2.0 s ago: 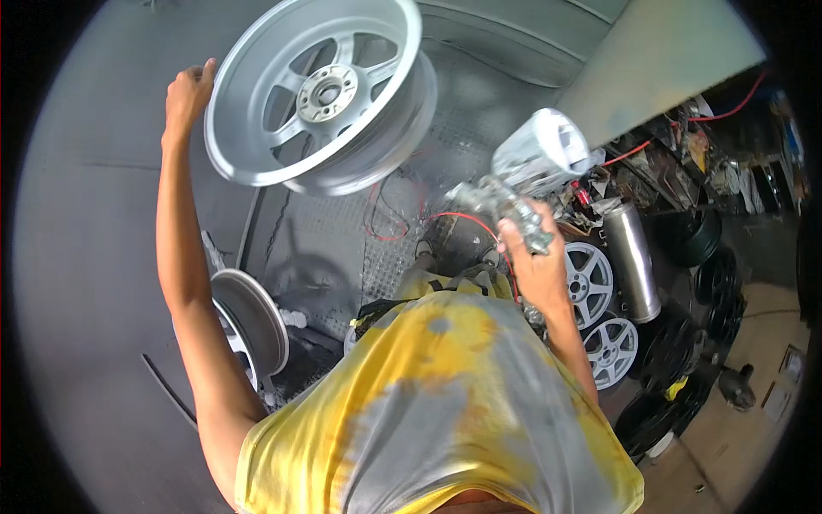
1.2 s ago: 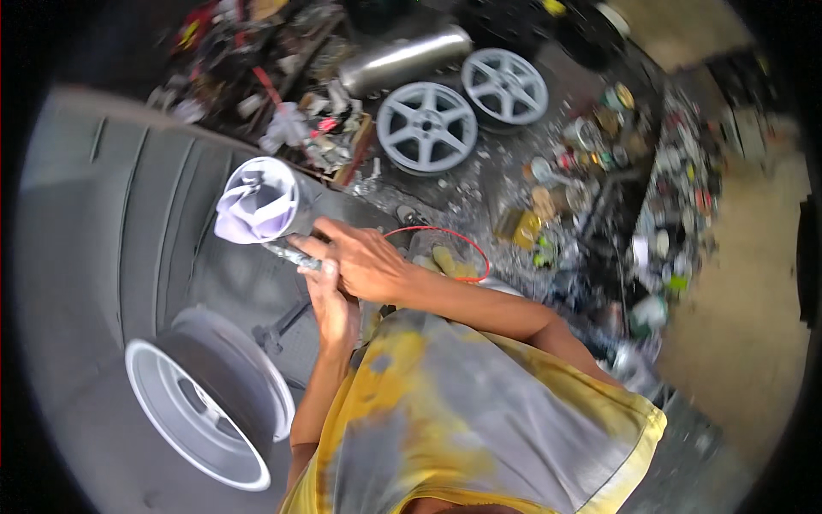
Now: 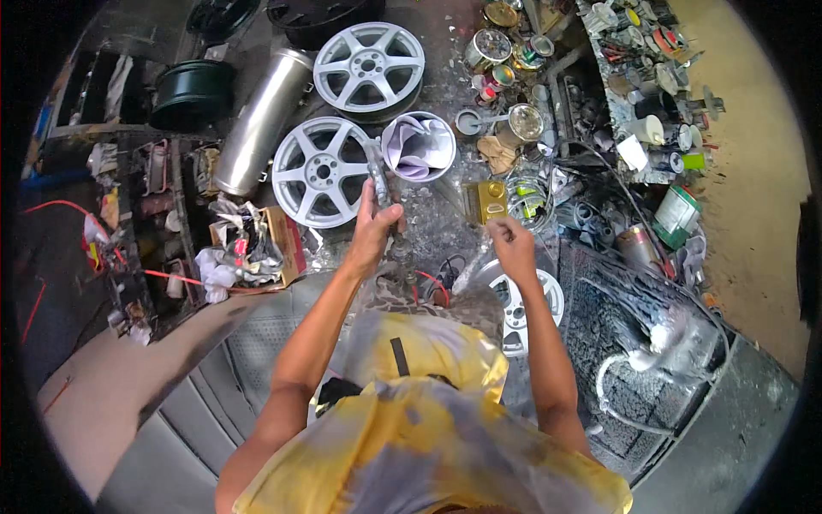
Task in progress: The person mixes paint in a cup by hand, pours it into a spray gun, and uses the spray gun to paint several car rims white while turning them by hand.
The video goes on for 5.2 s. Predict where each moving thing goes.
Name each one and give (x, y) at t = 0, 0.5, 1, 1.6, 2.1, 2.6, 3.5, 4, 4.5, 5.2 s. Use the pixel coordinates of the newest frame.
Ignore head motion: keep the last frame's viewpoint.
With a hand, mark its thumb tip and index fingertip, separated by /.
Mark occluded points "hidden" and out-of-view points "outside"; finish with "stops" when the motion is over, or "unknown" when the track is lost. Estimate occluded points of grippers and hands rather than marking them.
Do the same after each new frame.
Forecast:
spray gun with paint cup: (392, 161) (435, 166) (443, 161) (454, 150) (457, 150) (454, 151) (453, 150) (446, 144) stops
paint mixing cup: (467, 123) (467, 123) (467, 123) (467, 123) (467, 123) (467, 123) (460, 122) (463, 130) (468, 143) (459, 149)
flat stirring stick: (489, 120) (490, 119) (488, 113) hidden hidden hidden (487, 96) (494, 94) (506, 93) (485, 97)
left hand: (399, 206)/(390, 181) (429, 190)/(421, 173) (434, 181)/(431, 170) (451, 167)/(438, 157) (459, 165)/(450, 155) (455, 166)/(443, 156) (453, 165)/(443, 156) (444, 159)/(436, 151) (434, 152)/(438, 154) (439, 159)/(442, 160)
right hand: (492, 227)/(492, 225) (487, 123)/(487, 133) (485, 111)/(490, 117) (501, 120)/(500, 111) (499, 117)/(502, 112) (481, 124)/(487, 114) (469, 130)/(476, 112) (471, 134)/(478, 109) (489, 141)/(490, 107) (487, 147)/(475, 113)

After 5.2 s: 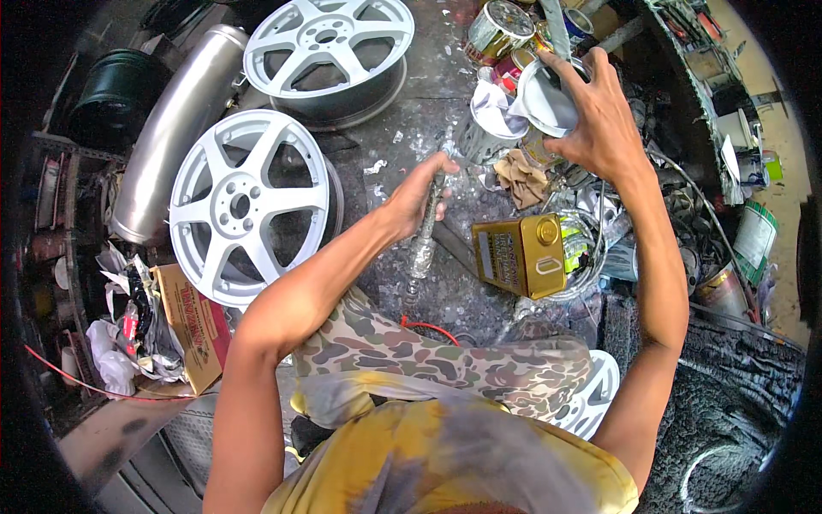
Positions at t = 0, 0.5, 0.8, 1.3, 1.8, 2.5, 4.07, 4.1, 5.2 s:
spray gun with paint cup: (462, 144) (467, 144) (467, 148) (473, 144) (458, 130) (440, 123) hidden hidden hidden
paint mixing cup: (550, 100) (542, 104) (541, 105) (556, 107) (514, 123) (478, 138) stops
flat stirring stick: (556, 31) (546, 34) (537, 37) (585, 43) hidden hidden hidden hidden hidden
left hand: (456, 166)/(457, 171) (457, 169)/(459, 171) (460, 168)/(460, 173) (459, 163)/(463, 174) (453, 157)/(451, 156) (449, 214)/(414, 169) unknown
right hand: (558, 135)/(547, 53) (560, 137)/(541, 56) (566, 136)/(541, 61) (550, 132)/(559, 63) (484, 136)/(493, 110) (503, 182)/(509, 170) unknown

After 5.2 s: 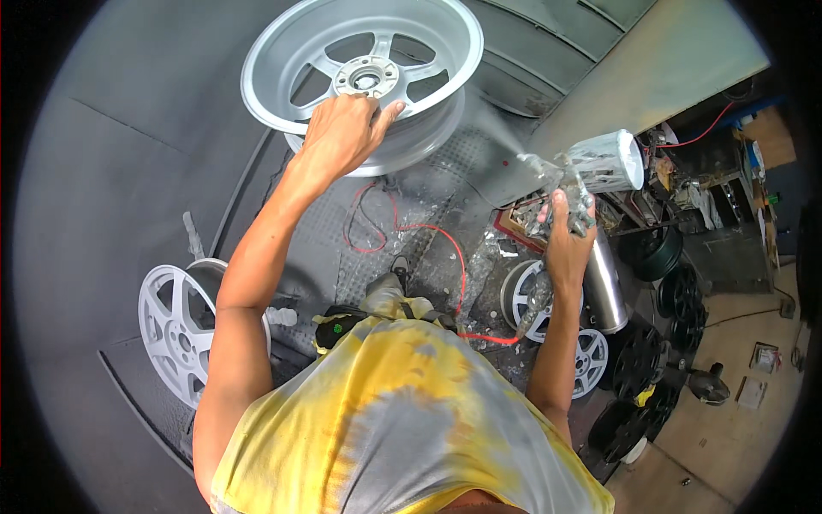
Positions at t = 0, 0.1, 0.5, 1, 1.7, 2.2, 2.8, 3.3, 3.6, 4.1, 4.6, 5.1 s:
white six-spoke car rim: (366, 80) (363, 80) (365, 79) (367, 78) (381, 66) (381, 66) (381, 66) (381, 66) (381, 66) (381, 66) (380, 66) (386, 80)
spray gun with paint cup: (572, 180) (557, 189) (520, 190) (519, 194) (589, 124) (385, 357) outside outside outside outside stops
left hand: (400, 107)/(363, 127) (397, 109)/(360, 128) (383, 104)/(343, 131) (349, 99)/(303, 130) (532, 210)/(514, 200) (455, 354)/(436, 355) outside outside outside (358, 492)/(360, 493) (483, 138)/(534, 152) (491, 95)/(502, 100)
right hand: (559, 193)/(555, 191) (542, 207)/(541, 205) (506, 227)/(508, 214) (505, 242)/(507, 227) (575, 155)/(566, 138) (426, 401)/(377, 362) (459, 399)/(435, 388) (454, 396)/(435, 386) (463, 338)/(453, 327) (518, 272)/(524, 260) outside/(480, 2) outside

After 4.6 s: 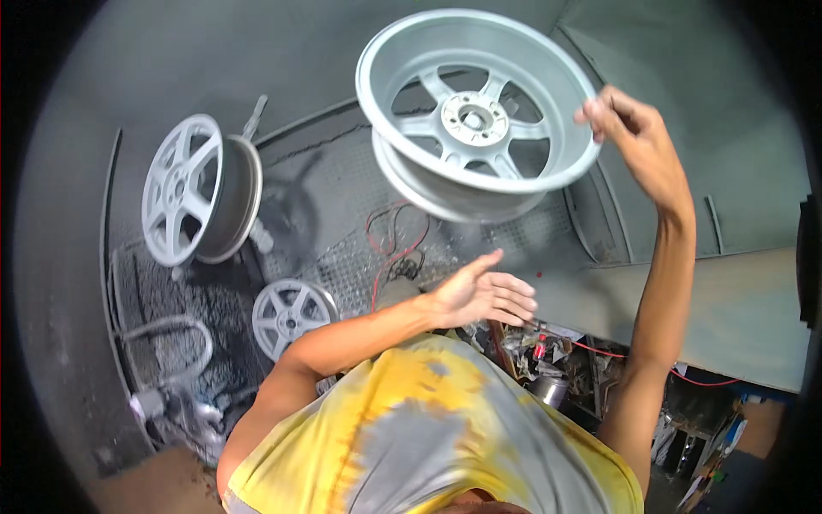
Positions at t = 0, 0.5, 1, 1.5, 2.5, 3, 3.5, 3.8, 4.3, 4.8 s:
white six-spoke car rim: (475, 118) (481, 133) (485, 122) (621, 135) (471, 167) (466, 139) stops
spray gun with paint cup: (167, 409) (167, 409) (167, 409) (167, 409) (167, 409) (167, 409) (167, 409) (167, 409) (168, 400) (157, 395)
left hand: (499, 247)/(532, 293) (536, 218)/(537, 230) (527, 261)/(516, 270) (561, 117)/(592, 136) (392, 148)/(399, 156) (357, 190)/(366, 199) (309, 311)/(318, 312) (200, 393)/(206, 388) (186, 418)/(180, 425) (181, 415)/(173, 419)
right hand: (586, 107)/(588, 128) (470, 4)/(485, 11) outside unknown

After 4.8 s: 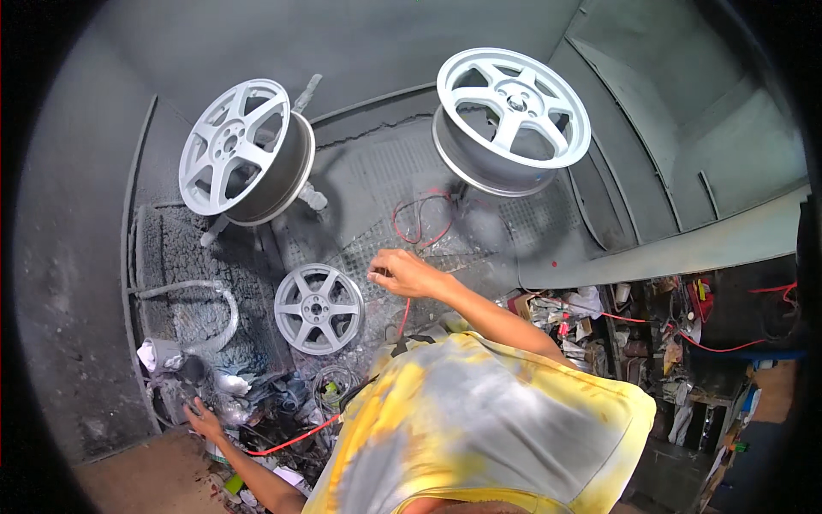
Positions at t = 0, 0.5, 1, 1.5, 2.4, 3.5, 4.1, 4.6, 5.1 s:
spray gun with paint cup: (167, 373) (267, 198) (630, 133) (623, 132) (558, 80) (554, 129) (558, 132) (560, 135) (579, 142)
left hand: (194, 396)/(182, 402) (291, 254)/(283, 260) (605, 200)/(598, 177) (566, 148)/(566, 146) (524, 102)/(528, 85) (502, 178)/(498, 168) (444, 127)/(450, 113) (462, 158)/(467, 142) (514, 172)/(520, 164)
right hand: (370, 278)/(373, 274) (372, 251)/(367, 216) (603, 152)/(612, 139) (609, 152)/(608, 146) (554, 108)/(553, 107) (549, 161)/(547, 154) (552, 166)/(551, 160) (557, 171)/(556, 165) (573, 178)/(575, 175)

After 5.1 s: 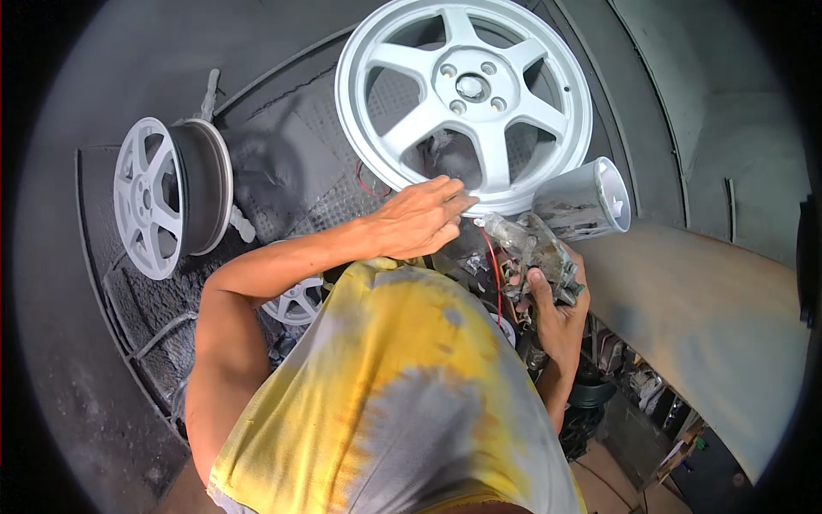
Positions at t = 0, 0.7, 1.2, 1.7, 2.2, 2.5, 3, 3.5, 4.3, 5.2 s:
white six-spoke car rim: (466, 99) (470, 96) (465, 102) (480, 107) (483, 129) (483, 131) (484, 132) (473, 114) (477, 136) (466, 109)
spray gun with paint cup: (550, 234) (587, 111) (619, 179) (573, 301) (503, 287) (537, 305) (515, 329) (551, 330) (559, 342) (496, 323)
left hand: (453, 226)/(467, 203) (396, 42)/(395, 27) (545, 49)/(529, 31) (515, 203)/(521, 192) (514, 191)/(492, 179) (499, 190)/(475, 179) (451, 183)/(421, 175) (391, 127)/(354, 126) (477, 197)/(439, 187) (381, 110)/(345, 113)
right hand: (531, 269)/(543, 244) (563, 133)/(575, 121) (589, 192)/(604, 184) (546, 313)/(562, 301) (478, 302)/(494, 289) (512, 313)/(525, 303) (488, 345)/(503, 329) (522, 336)/(540, 328) (534, 348)/(548, 340) (477, 339)/(492, 326)

